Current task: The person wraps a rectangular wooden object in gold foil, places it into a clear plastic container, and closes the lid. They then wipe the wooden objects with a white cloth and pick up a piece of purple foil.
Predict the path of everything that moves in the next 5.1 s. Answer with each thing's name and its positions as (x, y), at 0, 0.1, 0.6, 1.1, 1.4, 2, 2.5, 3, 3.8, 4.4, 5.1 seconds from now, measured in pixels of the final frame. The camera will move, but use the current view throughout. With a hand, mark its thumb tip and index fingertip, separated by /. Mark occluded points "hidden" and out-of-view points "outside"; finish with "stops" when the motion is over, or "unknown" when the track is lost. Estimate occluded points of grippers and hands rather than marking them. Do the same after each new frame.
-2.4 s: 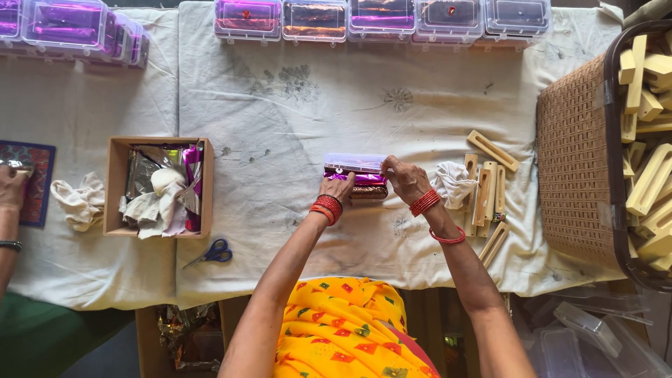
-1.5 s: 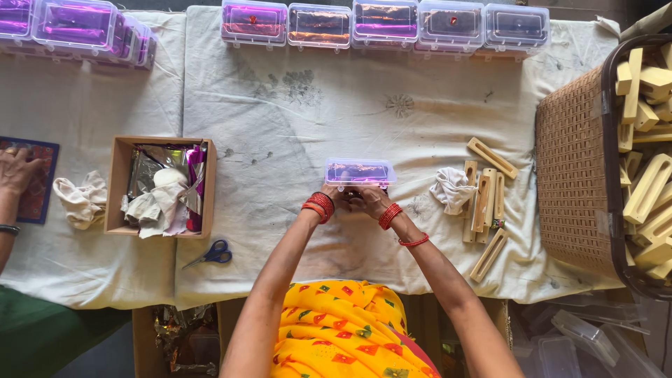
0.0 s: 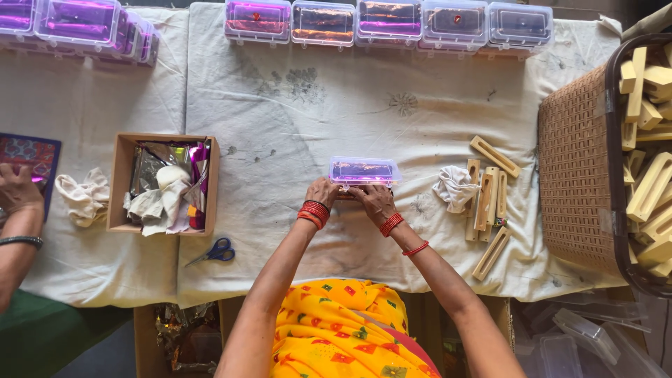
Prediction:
clear plastic container with foil-wrapped pieces: (362, 180) (361, 178) (364, 179) (360, 185) (360, 185) (355, 186) (334, 116) (317, 20) (319, 11) (324, 13) outside
left hand: (332, 189)/(336, 187) (332, 189)/(336, 189) (326, 199)/(334, 189) (341, 221)/(340, 191) (340, 223)/(340, 191) (305, 197)/(285, 183) (304, 195)/(286, 180) (310, 199)/(290, 183) (309, 201)/(290, 185) (309, 202)/(290, 186) (300, 184)/(284, 169)
right hand: (358, 195)/(348, 187) (358, 194)/(348, 187) (368, 201)/(361, 192) (376, 208)/(389, 184) (373, 210)/(387, 186) (379, 193)/(384, 191) (368, 127)/(372, 121) (347, 36)/(351, 33) (309, 43)/(282, 33) (327, 48)/(291, 42) (360, 287)/(353, 265)

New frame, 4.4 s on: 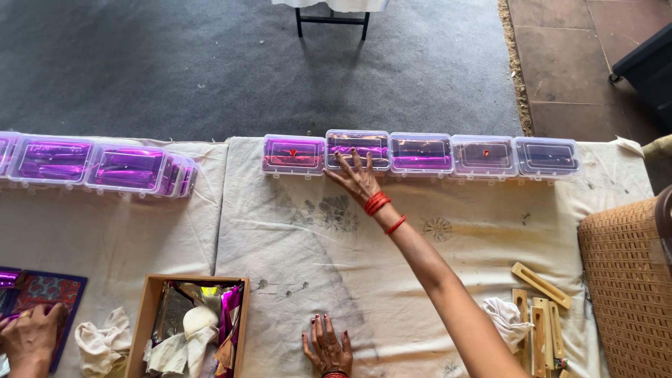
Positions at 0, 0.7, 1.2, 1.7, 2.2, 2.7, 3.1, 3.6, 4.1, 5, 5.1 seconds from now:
slotted wooden block: (540, 338) (540, 338) (540, 338) (540, 338) (561, 315) (556, 310) (547, 310) (443, 346) outside (416, 374) (413, 373)
wooden block with small hole: hidden hidden hidden hidden hidden hidden hidden (561, 351) (539, 328) (422, 376) (418, 374)
left hand: (345, 331)/(325, 315) (336, 314)/(319, 299) outside outside outside outside outside (404, 345)/(412, 333) (361, 349)/(382, 345) (402, 354)/(408, 340) (400, 353)/(406, 339)
right hand: (357, 172)/(323, 170) outside outside (518, 339)/(544, 325) (549, 326)/(554, 319) (518, 312)/(535, 298) (531, 327)/(550, 317) (435, 363)/(443, 352) (533, 341)/(544, 336) outside/(416, 360) outside/(416, 359)

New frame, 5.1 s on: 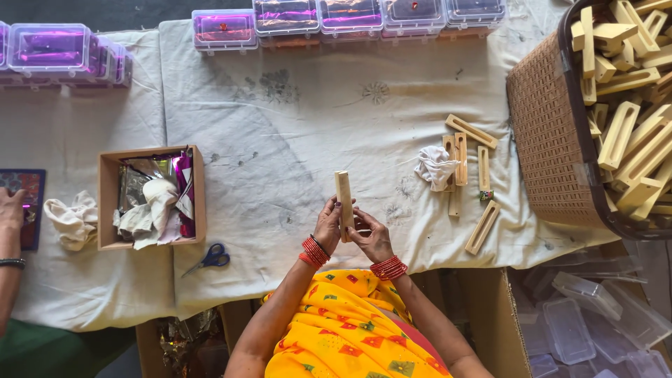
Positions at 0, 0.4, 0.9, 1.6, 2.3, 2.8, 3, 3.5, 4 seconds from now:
slotted wooden block: (342, 206) (339, 200) (335, 200) (324, 214) (339, 207) (330, 222) (336, 221) (333, 232) (330, 212)
wooden block with small hole: (348, 207) (346, 199) (343, 199) (383, 174) stops
white wiping cloth: (436, 167) (436, 167) (436, 167) (431, 168) (328, 222) (332, 205) (337, 190) (349, 195) (321, 229)
left hand: (338, 202)/(345, 194) (339, 195)/(342, 187) (335, 197)/(337, 192) (314, 203)/(325, 197) (327, 202)/(340, 193) (322, 201)/(337, 197) (328, 201)/(340, 195) (329, 206)/(343, 197) (321, 198)/(332, 183)
right hand: (349, 229)/(353, 208) (349, 222)/(350, 203) (347, 220)/(347, 203) (439, 181)/(426, 158) (343, 226)/(332, 222) (339, 231)/(326, 223) (348, 202)/(341, 190) (363, 190)/(357, 175) (333, 235)/(327, 230)

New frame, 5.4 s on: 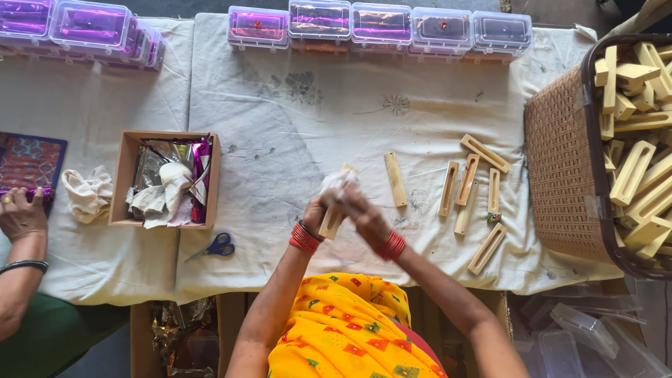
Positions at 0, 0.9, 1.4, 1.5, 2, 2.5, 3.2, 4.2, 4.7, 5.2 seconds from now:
slotted wooden block: (336, 208) (335, 211) (333, 212) (333, 211) (341, 217) (328, 210) (332, 208) (330, 208) (330, 188) (332, 200)
white wiping cloth: (338, 186) (346, 172) (343, 170) (344, 169) (348, 173) (337, 179) (349, 165) (334, 178) (318, 209) (329, 197)
left hand: (328, 188)/(343, 176) (315, 182)/(343, 181) (316, 183)/(342, 180) (326, 186)/(343, 180) (343, 195)/(349, 186) (329, 186)/(339, 178) (338, 190)/(346, 179) (325, 186)/(336, 176) (320, 180)/(331, 169) (327, 188)/(335, 176)
right hand: (347, 208)/(333, 199) (353, 189)/(339, 179) (356, 186)/(340, 175) (358, 187)/(342, 174) (351, 194)/(343, 180) (342, 205)/(331, 194) (353, 189)/(344, 169) (341, 201)/(327, 190) (329, 228)/(316, 224) (339, 216)/(328, 206)

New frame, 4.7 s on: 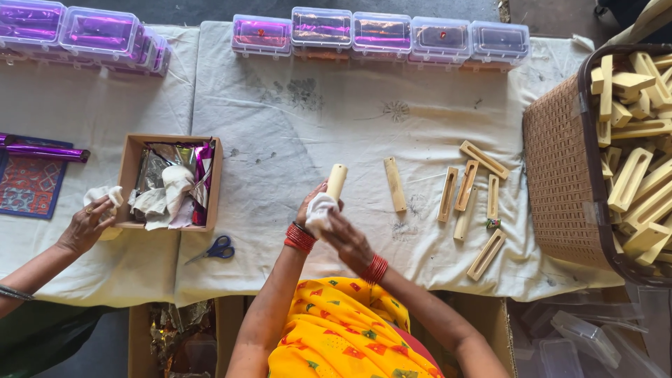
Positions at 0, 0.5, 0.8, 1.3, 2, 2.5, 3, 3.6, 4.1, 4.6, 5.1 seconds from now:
slotted wooden block: (332, 193) (335, 205) (342, 219) (339, 212) (338, 196) (334, 197) (334, 206) (334, 192) (336, 197) (335, 206) (337, 208)
white wiping cloth: (320, 213) (331, 202) (362, 175) (347, 194) (328, 218) (335, 206) (348, 182) (331, 215) (339, 197) (350, 178) (355, 171)
left hand: (322, 185)/(334, 175) (329, 193)/(338, 182) (344, 204)/(353, 190) (339, 196)/(345, 181) (306, 176)/(344, 178) (328, 184)/(339, 172) (332, 185)/(343, 177) (326, 178)/(346, 169) (330, 178)/(346, 170) (334, 176)/(351, 169) (333, 181)/(352, 177)
right hand: (330, 232)/(318, 227) (340, 220)/(330, 211) (371, 186)/(363, 173) (352, 209)/(351, 195) (330, 240)/(320, 229) (339, 227)/(337, 213) (348, 210)/(344, 195) (341, 235)/(328, 222) (341, 225)/(335, 210) (349, 207)/(342, 193) (361, 194)/(349, 178)

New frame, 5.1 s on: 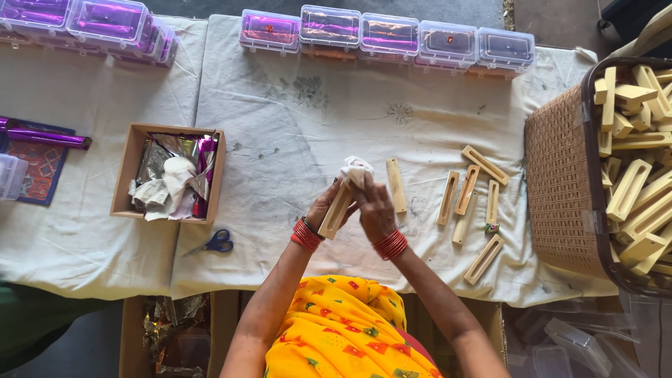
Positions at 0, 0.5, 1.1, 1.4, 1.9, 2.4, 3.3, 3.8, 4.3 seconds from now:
slotted wooden block: (337, 208) (342, 207) (344, 209) (338, 193) (336, 187) (344, 202) (332, 192) (328, 198) (323, 192)
white wiping cloth: (357, 171) (359, 171) (361, 172) (333, 220) (340, 206) (354, 176) (327, 205) (337, 217) (336, 210)
left hand: (334, 180)/(354, 178) (336, 180)/(356, 177) (341, 187)/(354, 183) (332, 180)/(341, 167) (330, 179)/(334, 161) (341, 184)/(348, 168) (322, 186)/(338, 177) (332, 187)/(338, 185) (324, 181)/(326, 170)
right hand: (362, 195)/(351, 179) (362, 193)/(356, 175) (364, 195)/(356, 177) (339, 242)/(331, 228) (342, 232)/(338, 213) (355, 204)/(355, 182) (342, 224)/(326, 214) (342, 238)/(331, 227) (340, 231)/(332, 223)

